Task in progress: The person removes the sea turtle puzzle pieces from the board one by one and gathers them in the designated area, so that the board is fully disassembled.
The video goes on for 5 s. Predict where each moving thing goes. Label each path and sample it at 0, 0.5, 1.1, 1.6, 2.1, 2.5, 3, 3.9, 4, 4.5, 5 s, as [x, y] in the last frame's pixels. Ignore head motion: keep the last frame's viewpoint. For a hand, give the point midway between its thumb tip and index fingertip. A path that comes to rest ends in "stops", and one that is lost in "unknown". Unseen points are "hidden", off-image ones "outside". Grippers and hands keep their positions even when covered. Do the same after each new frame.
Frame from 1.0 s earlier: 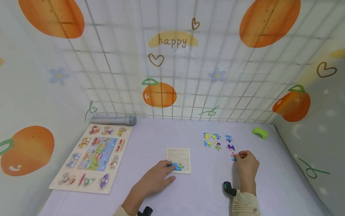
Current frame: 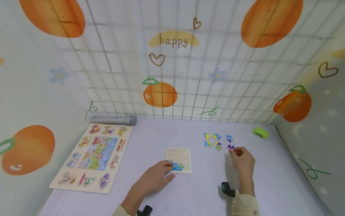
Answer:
blue and green puzzle edge piece: [179, 167] [179, 167] [179, 167] [178, 166] [179, 166] [179, 167] [179, 166] [191, 163] [192, 163] [203, 161] [210, 160]
right hand: [231, 151] [210, 149] [184, 161] [178, 167] [179, 168] [179, 167] [179, 163] [192, 160] [192, 160] [203, 158] [211, 158]

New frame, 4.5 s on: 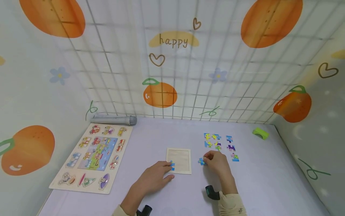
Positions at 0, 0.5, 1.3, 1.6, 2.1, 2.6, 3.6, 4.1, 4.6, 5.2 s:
blue and green puzzle edge piece: [203, 161] [210, 160] [218, 158] [219, 157] [219, 155] [219, 155] hidden hidden [220, 155] [220, 155]
right hand: [203, 159] [211, 158] [221, 156] [222, 155] [222, 153] [220, 153] [218, 152] [198, 152] [173, 163] [170, 164]

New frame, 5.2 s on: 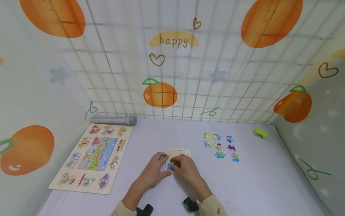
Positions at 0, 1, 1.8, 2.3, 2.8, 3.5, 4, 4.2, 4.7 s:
blue puzzle corner piece: [170, 166] [171, 166] [172, 166] [181, 165] [189, 162] [199, 160] [203, 158] [204, 158] [207, 157]
right hand: [170, 164] [169, 163] [170, 163] [179, 160] [187, 158] [197, 156] [202, 155] [203, 154] [207, 152]

